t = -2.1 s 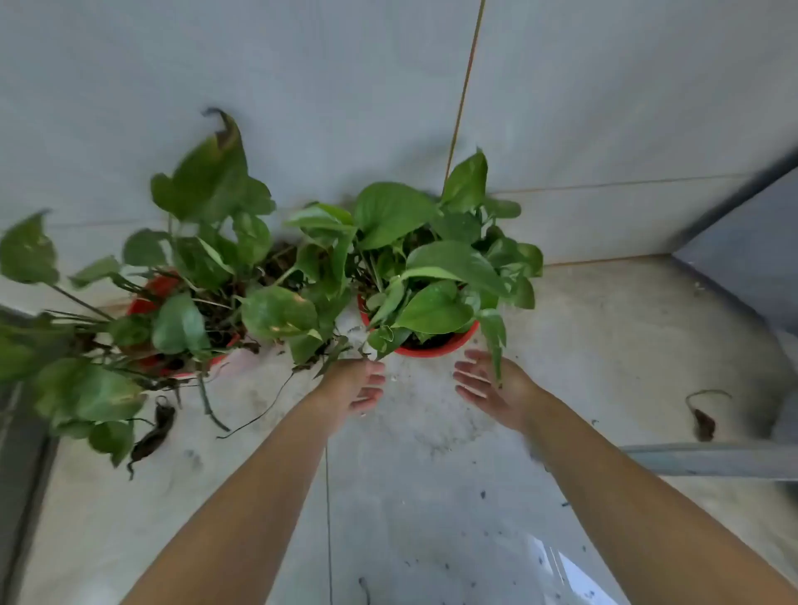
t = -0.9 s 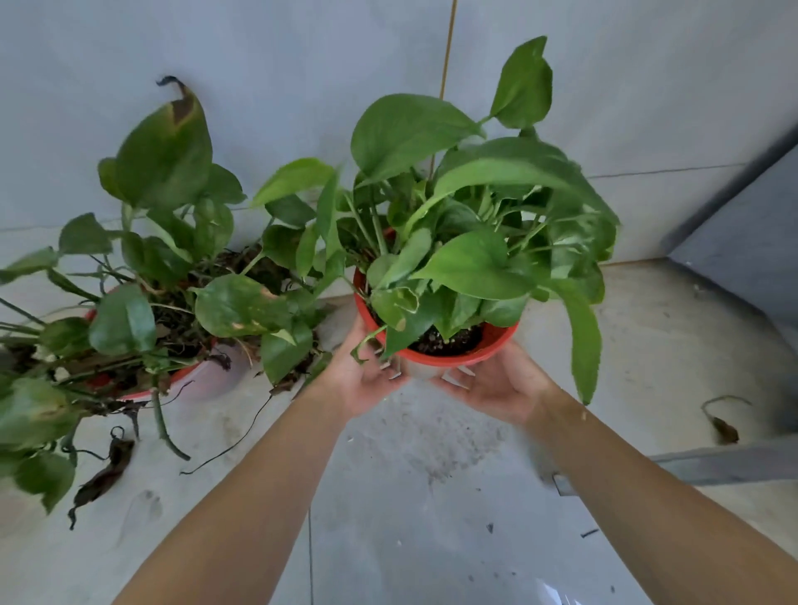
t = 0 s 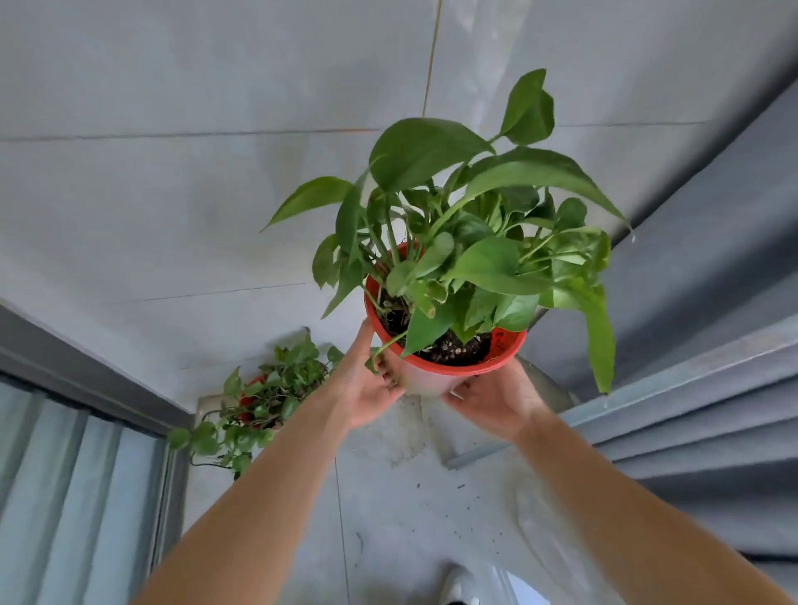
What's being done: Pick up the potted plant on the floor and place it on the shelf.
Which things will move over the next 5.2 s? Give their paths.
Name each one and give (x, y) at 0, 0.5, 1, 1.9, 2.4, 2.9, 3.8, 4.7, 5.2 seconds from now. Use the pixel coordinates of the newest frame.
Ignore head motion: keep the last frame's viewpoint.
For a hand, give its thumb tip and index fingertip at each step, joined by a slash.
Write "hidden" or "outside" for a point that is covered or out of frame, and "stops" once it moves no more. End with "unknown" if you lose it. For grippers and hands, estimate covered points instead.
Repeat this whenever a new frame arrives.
bushy pothos in red pot: (444, 307) (780, 476) hidden hidden hidden hidden hidden hidden hidden
left hand: (392, 316)/(408, 339) (612, 429)/(600, 483) unknown
right hand: (467, 335)/(439, 343) outside/(736, 594) unknown

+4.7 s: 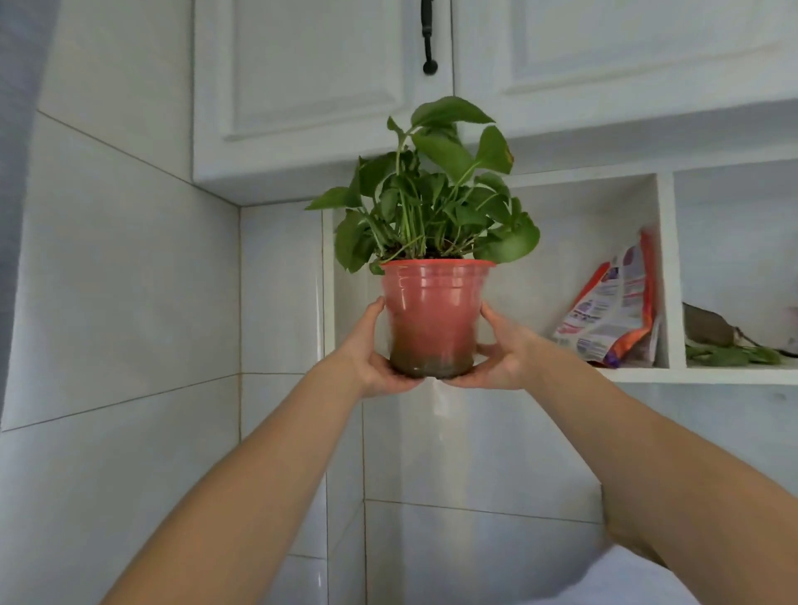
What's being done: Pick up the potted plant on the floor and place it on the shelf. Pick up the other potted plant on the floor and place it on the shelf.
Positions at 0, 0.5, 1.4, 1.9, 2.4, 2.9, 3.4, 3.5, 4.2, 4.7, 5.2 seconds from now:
bushy pothos in red pot: (434, 272) (437, 268) (434, 277) (429, 278) (404, 281) (401, 283) (401, 283) (401, 283) hidden hidden hidden
left hand: (397, 292)/(424, 356) (412, 286)/(414, 329) (405, 293)/(410, 329) (381, 306)/(402, 321) (353, 299)/(384, 317) (366, 315)/(375, 317) (358, 429)/(357, 441) (338, 524)/(327, 538) unknown
right hand: (468, 297)/(451, 341) (460, 295)/(449, 318) (452, 297)/(459, 320) (472, 310)/(460, 315) (439, 298)/(426, 309) (445, 309)/(436, 318) (385, 460)/(389, 467) (372, 548)/(390, 571) unknown

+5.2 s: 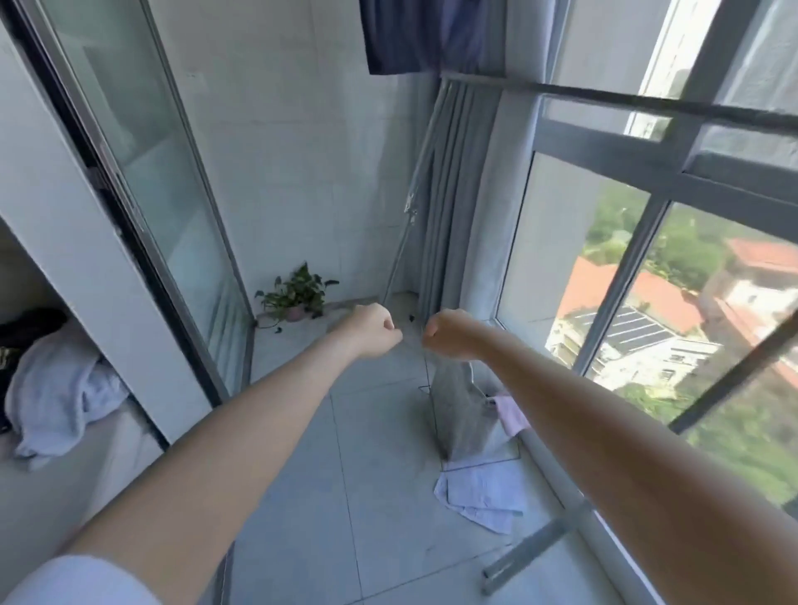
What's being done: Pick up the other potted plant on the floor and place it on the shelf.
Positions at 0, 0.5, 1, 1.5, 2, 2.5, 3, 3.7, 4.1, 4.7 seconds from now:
straggly pothos with withered leaves in red pot: (295, 301) (295, 301) (295, 301) (295, 301) (295, 301) (295, 301) (295, 301) (292, 300) (295, 285) (297, 217)
left hand: (397, 333)/(393, 343) (306, 261)/(304, 264) (266, 218)/(262, 215) (263, 213)/(262, 213) (270, 242)/(269, 242) (292, 314)/(294, 315) (287, 316)/(290, 315) (289, 311)/(290, 310) (292, 297)/(292, 296) (291, 225)/(296, 227)
right hand: (427, 337)/(434, 345) (333, 261)/(341, 263) (292, 214)/(296, 221) (287, 206)/(290, 214) (282, 243)/(281, 249) (305, 307)/(305, 311) (304, 311)/(299, 311) (301, 308)/(297, 312) (302, 293)/(299, 296) (307, 223)/(303, 231)

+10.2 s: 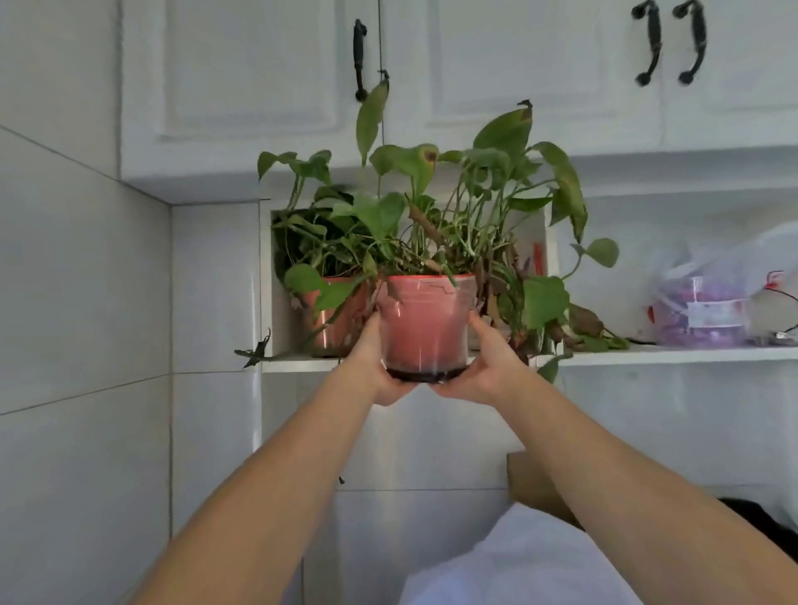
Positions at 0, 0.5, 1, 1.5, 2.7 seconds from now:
left hand: (403, 299)/(431, 339) (398, 293)/(428, 321) (413, 305)/(407, 322) (392, 314)/(394, 320) (411, 326)/(410, 324)
right hand: (454, 305)/(425, 339) (451, 293)/(417, 322) (454, 306)/(438, 338) (452, 339)/(450, 312) (429, 339)/(432, 321)

